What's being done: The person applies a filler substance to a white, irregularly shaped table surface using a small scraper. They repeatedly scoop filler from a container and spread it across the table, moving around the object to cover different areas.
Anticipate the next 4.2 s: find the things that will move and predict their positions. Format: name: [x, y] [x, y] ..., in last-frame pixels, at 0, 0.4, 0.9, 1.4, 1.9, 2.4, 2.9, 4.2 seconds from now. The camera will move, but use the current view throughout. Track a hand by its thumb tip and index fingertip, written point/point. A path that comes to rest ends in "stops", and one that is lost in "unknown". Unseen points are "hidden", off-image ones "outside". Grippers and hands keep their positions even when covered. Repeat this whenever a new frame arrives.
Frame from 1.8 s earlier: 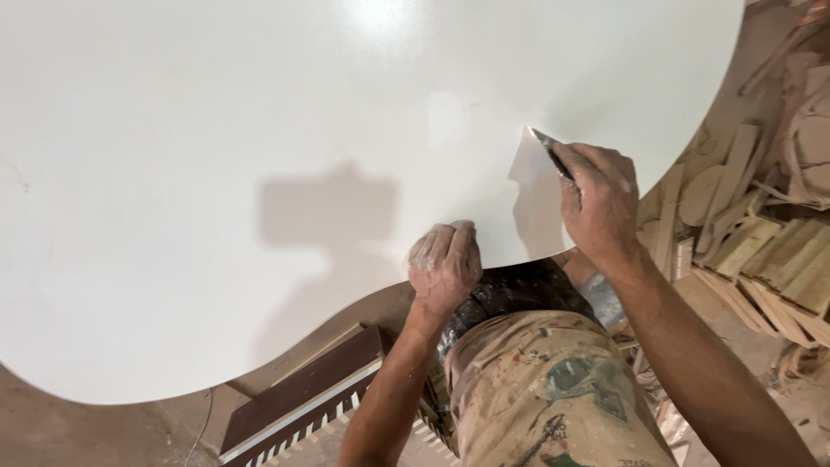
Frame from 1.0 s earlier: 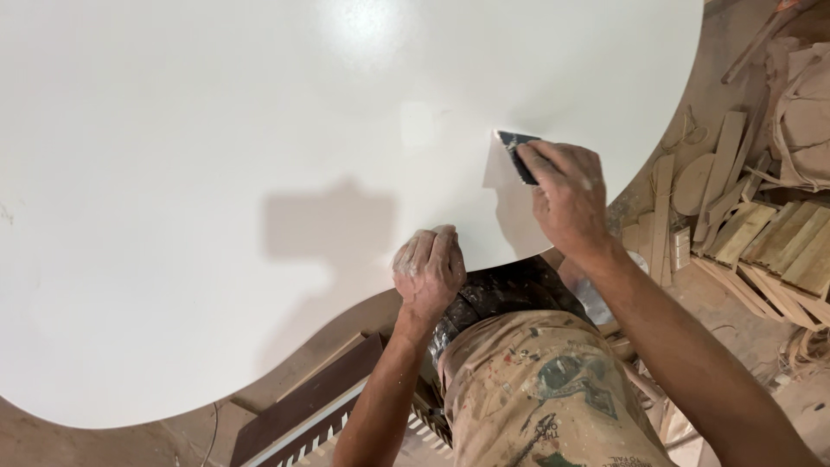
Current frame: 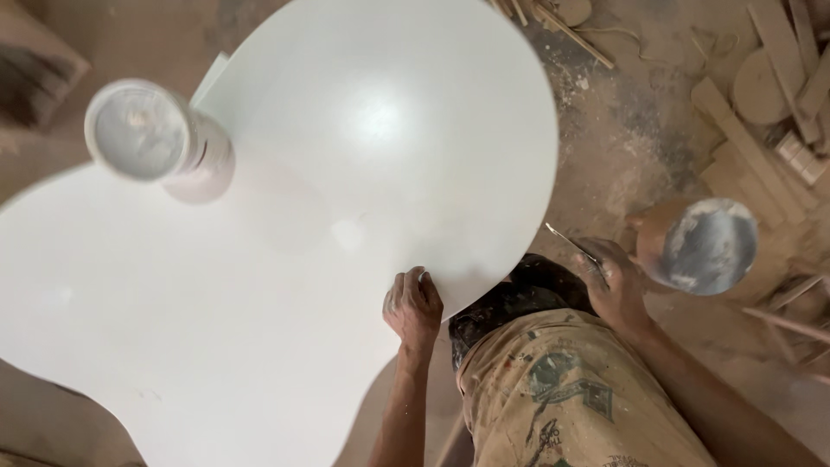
dark blue scraper: [578, 249] [582, 240] [596, 203] [584, 219] [596, 211] [597, 154] [576, 58] outside
left hand: [422, 274]/[420, 272] [496, 276]/[471, 238] [479, 273]/[452, 220] [475, 254]/[443, 220] [489, 209]/[458, 198] [493, 221]/[460, 187] [505, 125]/[463, 96] [359, 56]/[345, 103]
right hand: [581, 257]/[580, 241] [591, 246]/[587, 236] [604, 207]/[593, 200] [589, 221]/[579, 216] [602, 210]/[593, 206] [605, 156]/[597, 157] [575, 52]/[573, 53] outside

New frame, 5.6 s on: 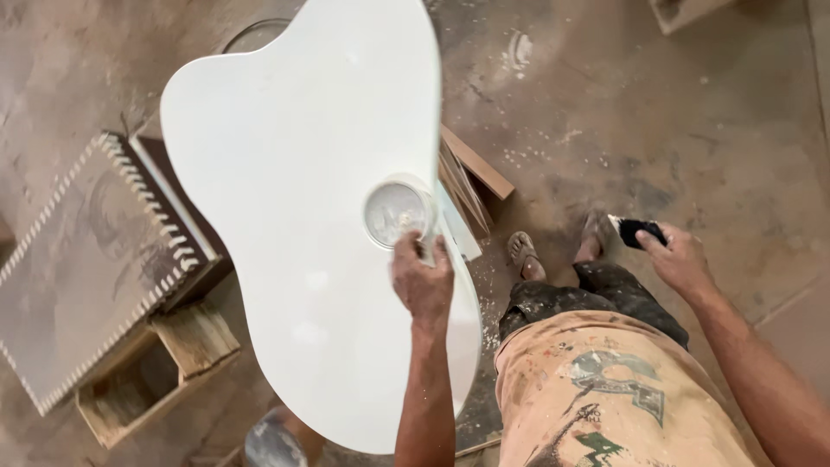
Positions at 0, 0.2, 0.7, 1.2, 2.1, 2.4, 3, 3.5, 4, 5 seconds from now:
dark blue scraper: [637, 232] [628, 203] [637, 66] outside outside outside outside outside outside outside
white filler tub: [415, 198] [402, 195] [408, 214] [486, 5] outside outside outside outside outside hidden
round white tub lid: [396, 214] [391, 213] [385, 216] outside outside outside outside outside outside outside
left hand: [440, 240]/[421, 235] [429, 222]/[360, 209] [418, 224]/[348, 219] [510, 33]/outside outside outside outside outside outside outside
right hand: [641, 234]/[644, 228] [625, 198]/[631, 199] [637, 59]/[639, 64] outside outside outside outside outside outside outside

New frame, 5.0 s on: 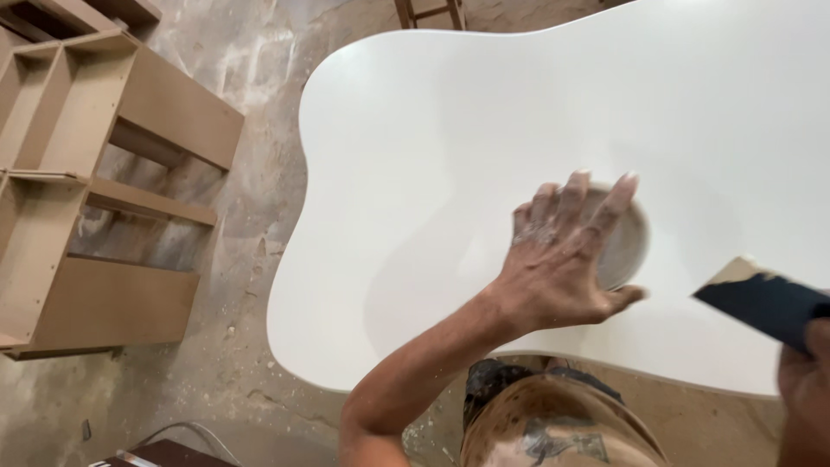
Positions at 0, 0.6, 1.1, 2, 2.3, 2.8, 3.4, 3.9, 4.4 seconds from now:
dark blue scraper: [765, 304] [554, 249] [575, 254] [601, 238] [689, 257] [630, 268] [566, 253] [565, 255] [589, 262]
round white tub lid: [604, 236] [460, 305] [486, 328] [477, 308] [488, 281] [479, 241] [521, 287] stops
left hand: [627, 316]/[625, 190] [506, 347]/[458, 261] [521, 373]/[490, 277] [517, 348]/[474, 259] [537, 333]/[482, 224] [519, 274]/[467, 193] [553, 321]/[518, 239] stops
right hand: [770, 319]/[753, 312] [569, 261]/[569, 250] [591, 257]/[597, 258] [597, 242]/[601, 241] [709, 266]/[695, 265] [647, 297]/[637, 285] [588, 266]/[588, 274] [588, 272]/[590, 284] [580, 265]/[588, 273]

